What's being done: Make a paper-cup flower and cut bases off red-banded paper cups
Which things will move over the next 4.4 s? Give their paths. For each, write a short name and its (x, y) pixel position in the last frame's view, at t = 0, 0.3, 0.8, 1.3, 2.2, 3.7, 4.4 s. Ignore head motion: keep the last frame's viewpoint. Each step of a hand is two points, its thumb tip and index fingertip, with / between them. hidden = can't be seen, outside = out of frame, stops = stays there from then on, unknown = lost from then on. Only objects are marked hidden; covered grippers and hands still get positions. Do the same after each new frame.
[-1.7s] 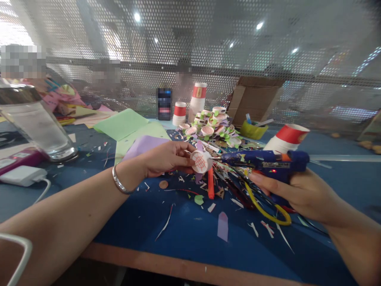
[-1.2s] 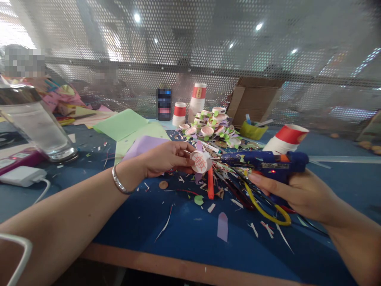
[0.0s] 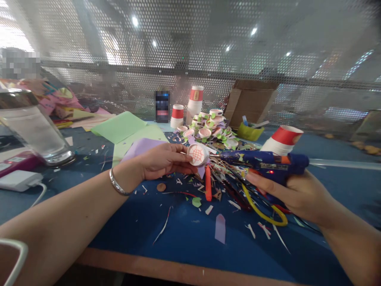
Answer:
blue hot glue gun: (271, 164) (271, 165) (271, 165) (271, 166) (262, 160) (264, 179) (264, 179)
left hand: (195, 161)/(195, 158) (199, 163)/(195, 159) (201, 163)/(196, 160) (201, 163)/(195, 160) (196, 159)/(195, 157) (193, 153)/(192, 154) (190, 150)/(189, 151)
right hand: (246, 174)/(261, 192) (247, 175)/(245, 177) (247, 176)/(246, 181) (248, 176)/(244, 179) (242, 169)/(247, 178) (199, 198)/(202, 197) (196, 198)/(193, 200)

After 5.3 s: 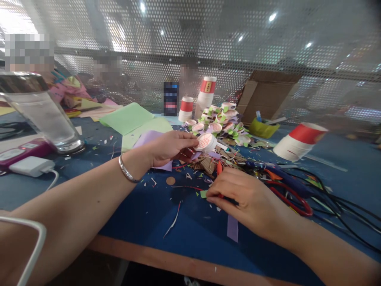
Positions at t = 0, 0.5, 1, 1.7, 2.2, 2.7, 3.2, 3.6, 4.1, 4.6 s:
white paper-cup flower with red grid and purple petals: (205, 143) (205, 145) (209, 154) (211, 158) (210, 153) (205, 144) stops
small green paper petal: (204, 194) (214, 181) (222, 166) (219, 168) (209, 162) (212, 151) (212, 152) (212, 151) (209, 152) (209, 154)
left hand: (200, 144)/(203, 147) (199, 145)/(201, 151) (205, 151)/(207, 158) (207, 155)/(209, 160) (205, 151)/(206, 155) (200, 144)/(200, 147) (199, 144)/(200, 147) (203, 144)/(200, 147) (199, 143)/(200, 147) (199, 145)/(200, 147)
right hand: (209, 196)/(209, 201) (221, 185)/(218, 189) (231, 171)/(226, 172) (227, 174)/(220, 172) (224, 178)/(220, 175) (210, 197)/(204, 199) (210, 196)/(207, 201) (209, 196)/(208, 203) (212, 198)/(209, 204) (214, 194)/(214, 199)

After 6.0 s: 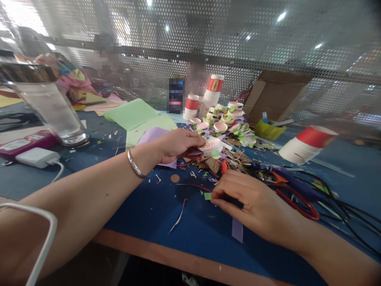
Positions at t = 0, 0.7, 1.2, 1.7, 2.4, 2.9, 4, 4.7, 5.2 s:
white paper-cup flower with red grid and purple petals: (211, 145) (211, 144) (211, 144) (211, 144) (210, 144) (210, 144) (211, 144) (212, 148) (217, 158)
small green paper petal: (215, 154) (215, 152) (215, 152) (215, 153) (215, 152) (215, 152) (216, 152) (219, 160) (225, 171)
small green paper petal: (208, 195) (214, 192) (215, 194) (213, 194) (216, 188) (222, 183) (229, 188) (214, 195) (214, 195)
left hand: (205, 143)/(206, 146) (205, 142)/(205, 144) (205, 143)/(206, 145) (205, 142)/(206, 146) (205, 142)/(206, 145) (204, 142)/(206, 145) (204, 142)/(206, 145) (206, 147)/(210, 148) (211, 158)/(219, 157)
right hand: (215, 198)/(216, 204) (219, 195)/(217, 200) (217, 196)/(223, 203) (219, 194)/(216, 198) (217, 185)/(219, 193) (221, 178)/(230, 194) (223, 176)/(248, 201) (232, 162)/(242, 180) (236, 159)/(239, 164)

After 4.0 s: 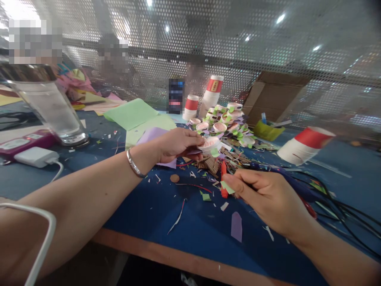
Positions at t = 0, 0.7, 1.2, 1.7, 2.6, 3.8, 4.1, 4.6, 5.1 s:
white paper-cup flower with red grid and purple petals: (210, 145) (212, 149) (216, 158) (220, 161) (223, 160) (224, 157) (224, 157) (226, 157) (228, 160)
small green paper petal: (215, 153) (219, 160) (224, 171) (229, 174) (233, 174) (234, 164) (235, 164) (237, 164) (242, 177)
small green paper petal: (228, 188) (214, 195) stops
left hand: (204, 142)/(205, 146) (206, 148)/(209, 148) (211, 158)/(218, 157) (215, 159)/(221, 159) (218, 159)/(220, 156) (219, 157)/(220, 154) (220, 158)/(221, 154) (223, 159)/(223, 155) (227, 159)/(226, 155)
right hand: (223, 176)/(247, 201) (231, 162)/(241, 180) (235, 159)/(238, 164) (233, 158)/(235, 166) (236, 157)/(234, 164) (231, 166)/(228, 165) (232, 165)/(230, 169) (235, 168)/(233, 170) (241, 165)/(237, 168)

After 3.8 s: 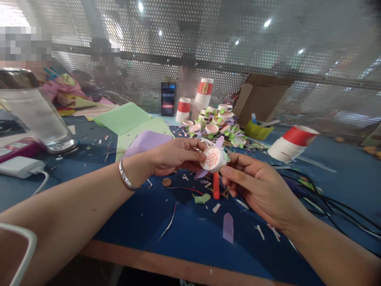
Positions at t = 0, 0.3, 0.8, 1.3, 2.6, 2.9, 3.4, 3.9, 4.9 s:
small green paper petal: (223, 165) (224, 165) (226, 165) (230, 178) (226, 172) hidden hidden hidden hidden
left hand: (209, 159)/(210, 156) (210, 160)/(211, 156) (213, 161)/(213, 157) (216, 161)/(215, 157) (212, 159)/(214, 155) (211, 162)/(209, 156) (210, 161)/(208, 154) (214, 159)/(211, 153) (212, 149)/(211, 146)
right hand: (219, 168)/(217, 167) (220, 167)/(220, 171) (223, 170)/(222, 172) (228, 167)/(225, 169) (226, 168)/(221, 164) (227, 166)/(228, 169) (230, 164)/(231, 167) (232, 162)/(233, 169) (237, 151)/(236, 157)

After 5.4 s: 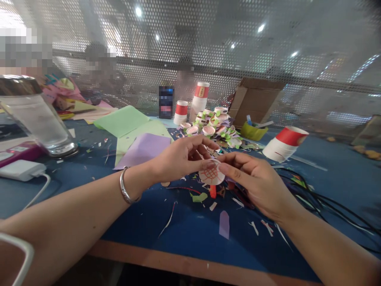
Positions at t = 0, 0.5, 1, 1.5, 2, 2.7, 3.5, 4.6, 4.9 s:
white paper-cup flower with red grid and purple petals: (211, 172) (220, 159) (209, 152) (202, 148) (199, 146) (202, 144) (207, 154) (204, 158) (204, 158)
blue hot glue gun: hidden hidden hidden (266, 169) (267, 166) (290, 143) (268, 155) (270, 163) (270, 164)
left hand: (219, 165)/(218, 150) (217, 165)/(217, 163) (210, 155)/(208, 157) (202, 148)/(201, 150) (201, 147)/(198, 146) (200, 138)/(197, 143) (204, 147)/(204, 149) (206, 149)/(204, 153) (206, 150)/(204, 153)
right hand: (218, 164)/(215, 164) (228, 155)/(225, 156) (233, 151)/(232, 152) (265, 175)/(269, 174) (271, 167)/(268, 168) (288, 144)/(282, 151) (260, 168)/(262, 179) (256, 176)/(254, 189) (258, 178)/(262, 194)

